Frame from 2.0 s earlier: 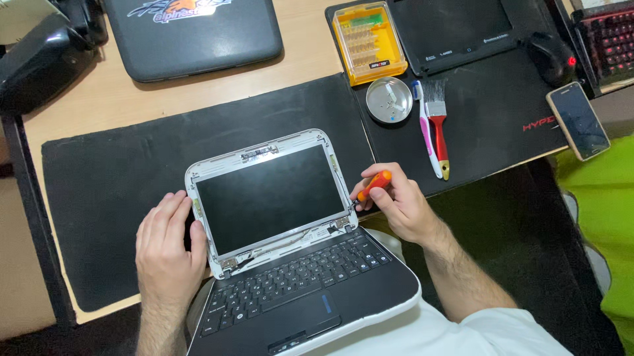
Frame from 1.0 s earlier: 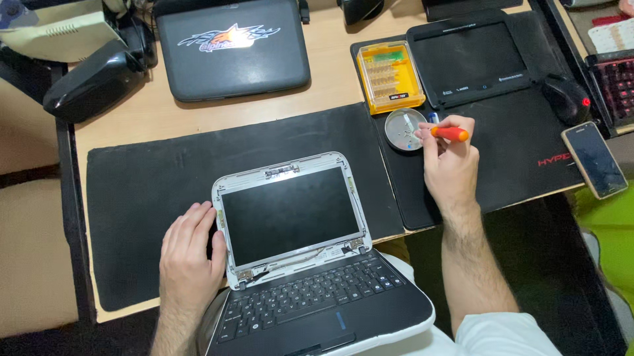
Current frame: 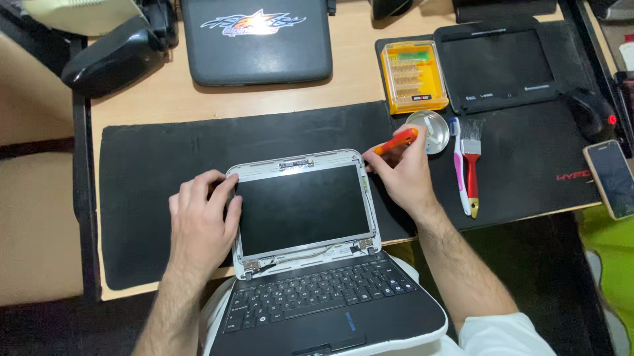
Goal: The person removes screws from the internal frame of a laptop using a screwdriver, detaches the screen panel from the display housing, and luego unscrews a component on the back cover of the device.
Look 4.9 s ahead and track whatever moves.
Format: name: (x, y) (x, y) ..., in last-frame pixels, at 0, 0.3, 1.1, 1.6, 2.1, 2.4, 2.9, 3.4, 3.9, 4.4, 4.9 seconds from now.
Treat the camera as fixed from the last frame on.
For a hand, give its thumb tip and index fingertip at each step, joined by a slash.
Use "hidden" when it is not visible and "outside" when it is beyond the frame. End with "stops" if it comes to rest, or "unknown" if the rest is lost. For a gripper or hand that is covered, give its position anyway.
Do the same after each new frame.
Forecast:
orange-handled screwdriver: (393, 143) (392, 145) (394, 142) (395, 140) (395, 141) (385, 156) stops
silver-edged LCD screen panel: (302, 211) (302, 211) (302, 211) (302, 211) (302, 209) (302, 209) (310, 228) (322, 284) (324, 294) (317, 287) (315, 286)
left hand: (236, 197)/(235, 178) (233, 194)/(231, 181) (228, 185)/(230, 181) (227, 185)/(228, 181) (231, 191)/(226, 171) (232, 206)/(234, 189) (235, 258)/(233, 253) (241, 299)/(247, 303) (265, 275)/(292, 251) (321, 244)/(333, 234) (336, 246)/(336, 238)
right hand: (368, 155)/(395, 134) (368, 157)/(392, 136) (369, 155)/(394, 134) (370, 154)/(395, 134) (384, 165)/(403, 126) (388, 175)/(392, 144) (378, 228)/(382, 223) (387, 256)/(385, 258) (388, 263)/(388, 257) (381, 256)/(381, 258) (382, 256)/(379, 259)

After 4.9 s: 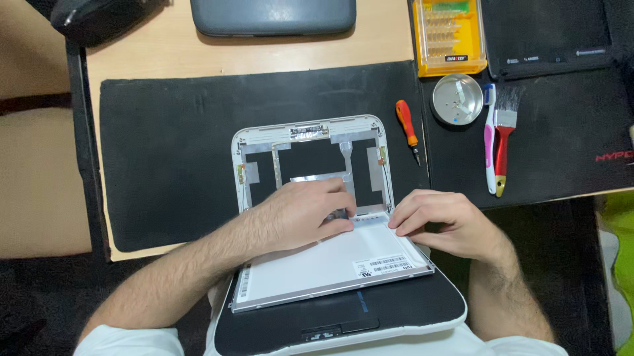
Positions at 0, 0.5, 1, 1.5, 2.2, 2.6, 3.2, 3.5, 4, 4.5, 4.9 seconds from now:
orange-handled screwdriver: (407, 128) (407, 128) (402, 128) (391, 142) (376, 190) (376, 190) (376, 191) (378, 192) (379, 193) stops
left hand: (351, 222)/(350, 212) (350, 231)/(353, 223) (344, 218)/(347, 217) (343, 214)/(345, 218) (336, 227)/(343, 226) (331, 255)/(339, 237) (330, 262)/(337, 232) (330, 262)/(336, 232) (329, 263)/(335, 233) (329, 263)/(335, 233) (328, 262)/(339, 225)
right hand: (399, 234)/(397, 237) (405, 210)/(400, 200) (410, 150)/(416, 142) (404, 159)/(405, 138) (360, 217)/(365, 187) (362, 215)/(369, 186) (362, 217)/(368, 187) (365, 219)/(371, 188) (366, 219)/(374, 187) (366, 223)/(375, 191) (368, 217)/(381, 185)

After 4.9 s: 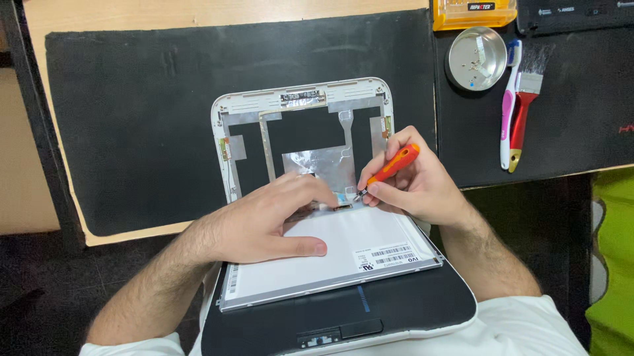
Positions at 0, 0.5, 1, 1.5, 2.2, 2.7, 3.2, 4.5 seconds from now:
orange-handled screwdriver: (389, 169) (427, 163) (426, 173) (432, 188) (441, 210) (430, 173) (468, 154) (395, 127)
white netbook with black keyboard: (317, 206) (317, 206) (317, 206) (317, 201) (315, 203) (304, 155) (303, 148) (303, 148)
silver-edged LCD screen panel: (327, 253) (327, 253) (326, 246) (325, 242) (324, 253) (311, 209) stops
left hand: (326, 248)/(338, 205) (313, 260)/(315, 210) (291, 299)/(314, 213) (228, 228)/(231, 179) (219, 246)/(216, 201) (204, 219)/(198, 160) (248, 179)/(236, 161) (321, 142)/(321, 142)
right hand: (370, 195)/(385, 158) (409, 175)/(407, 171) (389, 205)/(416, 187) (401, 205)/(401, 171) (411, 221)/(427, 225) (398, 183)/(422, 188) (444, 145)/(446, 162) (367, 142)/(400, 108)

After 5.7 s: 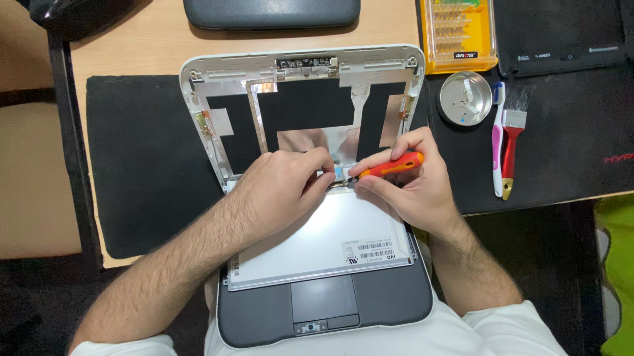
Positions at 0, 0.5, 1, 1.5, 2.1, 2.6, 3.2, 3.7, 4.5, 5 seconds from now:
orange-handled screwdriver: (388, 168) (383, 171) (382, 171) (393, 173) (388, 172) (429, 135) (413, 146) stops
silver-edged LCD screen panel: (319, 231) (319, 231) (319, 231) (319, 231) (319, 231) (319, 231) (314, 231) (316, 233) (319, 179) (322, 193)
left hand: (327, 174)/(328, 174) (326, 173)/(327, 173) (326, 173)/(329, 171) (326, 173)/(328, 171) (335, 186)/(333, 179) (314, 187)/(318, 177) (209, 217)/(218, 208) (218, 222)/(230, 209) (224, 211)/(231, 218) (228, 213)/(230, 193)
right hand: (360, 183)/(392, 155) (357, 185)/(386, 159) (359, 185)/(387, 162) (365, 185)/(398, 162) (368, 182)/(395, 160) (418, 152)/(440, 113) (403, 201)/(397, 190) (397, 190)/(387, 187) (415, 188)/(409, 180) (422, 214)/(416, 190)

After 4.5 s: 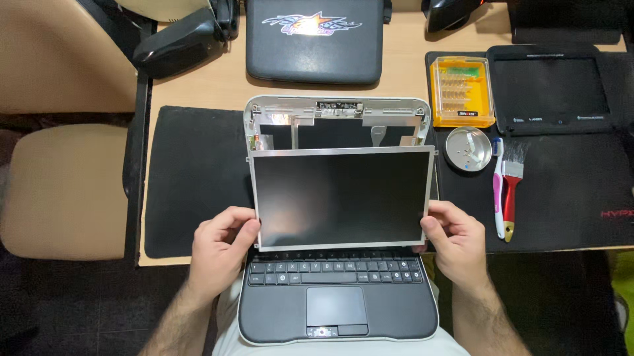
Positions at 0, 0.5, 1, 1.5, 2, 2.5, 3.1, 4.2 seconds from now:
white netbook with black keyboard: (335, 213) (335, 213) (335, 213) (335, 213) (335, 213) (313, 205) (315, 209) (320, 215)
silver-edged LCD screen panel: (342, 198) (343, 208) (341, 211) (376, 187) (535, 215) (579, 217) (581, 219) (571, 213)
left hand: (256, 221)/(260, 228) (259, 223)/(262, 208) (257, 217)/(268, 208) (298, 234)/(286, 230) (226, 166)/(220, 152) (233, 154)/(243, 152) (237, 157)/(250, 159) (234, 158)/(253, 159)
right hand: (424, 219)/(418, 213) (429, 241)/(424, 221) (414, 232)/(423, 239) (427, 242)/(423, 211) (580, 259)/(567, 265) (612, 250)/(597, 256) (611, 251)/(598, 261) (483, 215)/(470, 215)

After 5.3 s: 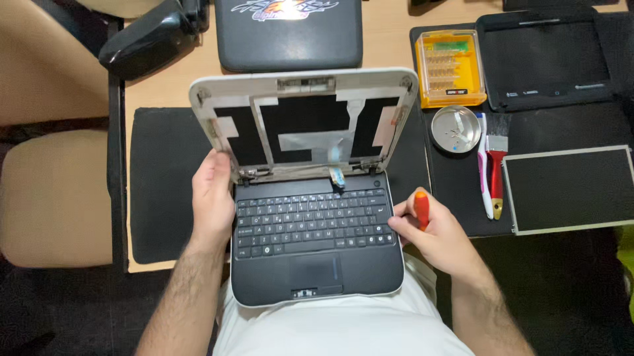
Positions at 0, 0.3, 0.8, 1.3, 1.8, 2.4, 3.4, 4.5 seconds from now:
orange-handled screwdriver: (422, 211) (422, 199) (418, 196) (420, 192) (458, 209) (429, 218) (491, 226) (434, 203)
white netbook with black keyboard: (311, 184) (314, 168) (313, 167) (315, 189) (325, 201) (316, 206) (374, 196) (313, 210)
left hand: (219, 154)/(238, 144) (223, 142)/(242, 133) (190, 130)/(201, 94) (165, 164)/(214, 154) (226, 242)/(235, 237) (254, 260)/(277, 230) (322, 255)/(321, 191) (254, 219)/(227, 177)
right hand: (395, 219)/(415, 220) (398, 201)/(417, 209) (391, 202)/(400, 202) (397, 190)/(404, 202) (435, 208)/(439, 220) (391, 229)/(422, 232) (463, 231)/(457, 239) (404, 199)/(422, 212)

